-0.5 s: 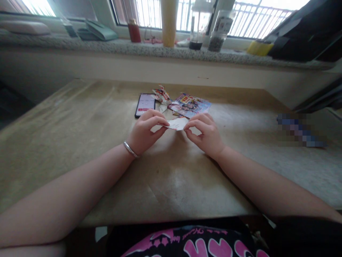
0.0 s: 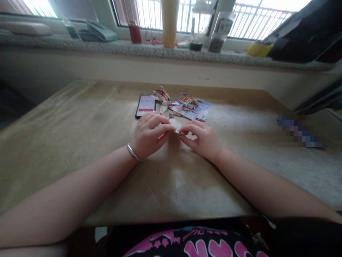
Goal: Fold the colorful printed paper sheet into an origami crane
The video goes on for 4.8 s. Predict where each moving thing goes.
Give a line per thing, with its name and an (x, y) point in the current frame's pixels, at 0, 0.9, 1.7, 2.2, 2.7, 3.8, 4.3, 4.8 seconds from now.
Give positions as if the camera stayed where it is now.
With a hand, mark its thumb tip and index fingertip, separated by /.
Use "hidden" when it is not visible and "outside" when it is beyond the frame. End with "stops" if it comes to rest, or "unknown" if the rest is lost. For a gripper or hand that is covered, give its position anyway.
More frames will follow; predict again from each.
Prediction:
left hand: (170, 131)/(174, 130) (167, 133)/(169, 118) (170, 132)/(170, 126) (169, 129)/(171, 121) (164, 132)/(161, 108) (174, 129)/(152, 102) (171, 129)/(160, 106) (173, 131)/(169, 109)
right hand: (181, 137)/(180, 134) (189, 132)/(189, 131) (184, 132)/(185, 117) (182, 128)/(183, 115) (181, 128)/(181, 117) (184, 126)/(183, 119) (182, 128)/(182, 122) (181, 128)/(180, 127)

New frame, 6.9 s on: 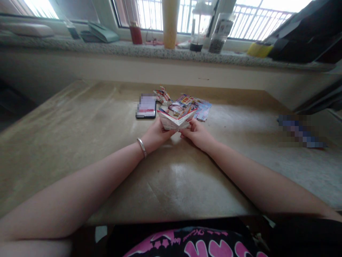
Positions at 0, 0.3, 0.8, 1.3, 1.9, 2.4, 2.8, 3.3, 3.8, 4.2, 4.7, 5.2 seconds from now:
folded printed paper sheet: (177, 121) (177, 119) (177, 119) (176, 124) (177, 123) (178, 125) (177, 128) (178, 130) (177, 131) (176, 133) (177, 137) (177, 133)
left hand: (179, 131)/(175, 116) (177, 129)/(173, 118) (177, 130)/(176, 127) (178, 134)/(178, 135) (176, 122)/(172, 124) (178, 124)/(173, 124) (178, 125)/(172, 126) (177, 126)/(173, 125) (179, 127)/(175, 126) (177, 128)/(174, 127) (180, 132)/(177, 129) (178, 130)/(176, 131)
right hand: (177, 131)/(180, 122) (178, 130)/(180, 122) (177, 130)/(178, 128) (178, 136)/(178, 134) (179, 129)/(177, 128) (178, 129)/(183, 131) (180, 127)/(183, 128) (179, 128)/(182, 126) (180, 129)/(183, 130) (180, 129)/(181, 127) (181, 131)/(183, 131) (180, 133)/(181, 133)

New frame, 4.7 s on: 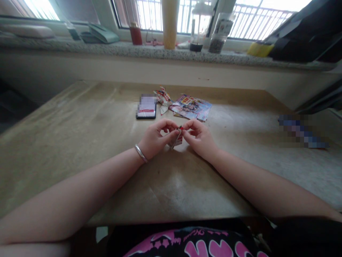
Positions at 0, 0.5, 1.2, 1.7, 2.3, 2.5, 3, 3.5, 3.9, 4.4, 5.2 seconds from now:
left hand: (180, 132)/(177, 130) (178, 131)/(176, 132) (176, 135)/(177, 138) (178, 133)/(177, 131) (179, 129)/(177, 123) (178, 127)/(179, 121) (175, 131)/(175, 116) (176, 133)/(177, 119) (175, 133)/(177, 118) (176, 136)/(179, 132) (173, 137)/(175, 137)
right hand: (181, 132)/(183, 132) (180, 134)/(181, 134) (181, 137)/(180, 139) (180, 133)/(181, 134) (177, 132)/(177, 124) (177, 131)/(177, 122) (178, 133)/(178, 122) (177, 134)/(180, 130) (179, 131)/(181, 130) (179, 134)/(183, 133) (178, 142)/(178, 130)

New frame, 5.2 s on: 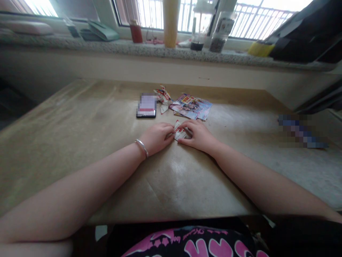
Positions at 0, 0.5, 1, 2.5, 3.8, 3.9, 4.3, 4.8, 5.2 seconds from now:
folded printed paper sheet: (180, 132) (178, 134) (178, 135) (180, 136) (176, 135) (176, 135) (177, 136) (177, 137) (177, 140)
left hand: (173, 136)/(175, 136) (176, 139)/(179, 129) (176, 137)/(179, 131) (174, 139)/(175, 139) (169, 132)/(169, 134) (168, 133)/(168, 134) (169, 136)/(170, 136) (173, 137)/(173, 136) (174, 144)/(172, 142)
right hand: (179, 141)/(179, 129) (181, 133)/(176, 126) (181, 133)/(175, 124) (178, 144)/(175, 132) (181, 135)/(182, 137) (181, 136)/(183, 137) (180, 135)/(179, 135) (179, 135)/(180, 136) (179, 141)/(180, 139)

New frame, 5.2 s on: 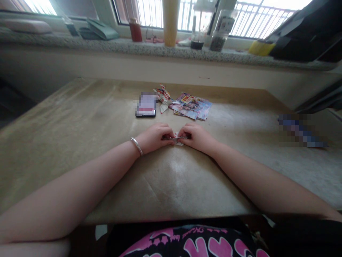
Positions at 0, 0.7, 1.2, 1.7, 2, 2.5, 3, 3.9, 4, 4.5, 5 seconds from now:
left hand: (174, 144)/(171, 141) (170, 135)/(167, 136) (170, 134)/(167, 135) (168, 135)/(167, 135) (168, 135)/(166, 135) (167, 135)/(168, 135) (167, 133)/(163, 135) (163, 128)/(168, 124) (168, 131)/(170, 131) (163, 130)/(164, 132) (162, 130)/(165, 132)
right hand: (179, 140)/(179, 138) (180, 136)/(184, 135) (181, 136)/(184, 135) (182, 136)/(181, 136) (183, 136)/(185, 137) (180, 135)/(180, 136) (183, 135)/(183, 136) (181, 135)/(184, 136) (180, 135)/(184, 137) (187, 137)/(188, 138) (188, 137)/(189, 139)

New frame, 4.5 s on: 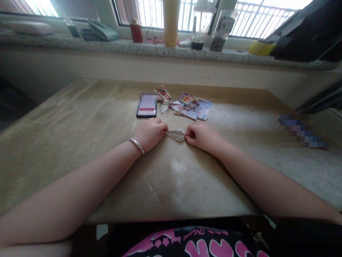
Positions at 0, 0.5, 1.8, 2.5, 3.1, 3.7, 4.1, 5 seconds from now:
left hand: (164, 130)/(165, 132) (162, 131)/(165, 132) (165, 132)/(165, 133) (165, 131)/(168, 131) (175, 140)/(173, 131) (173, 132)/(173, 135) (172, 136)/(172, 137) (168, 140)/(174, 143)
right hand: (187, 137)/(188, 138) (188, 137)/(190, 139) (190, 136)/(190, 137) (186, 135)/(186, 136) (184, 131)/(186, 130) (181, 133)/(183, 132) (182, 136)/(182, 137) (186, 140)/(184, 142)

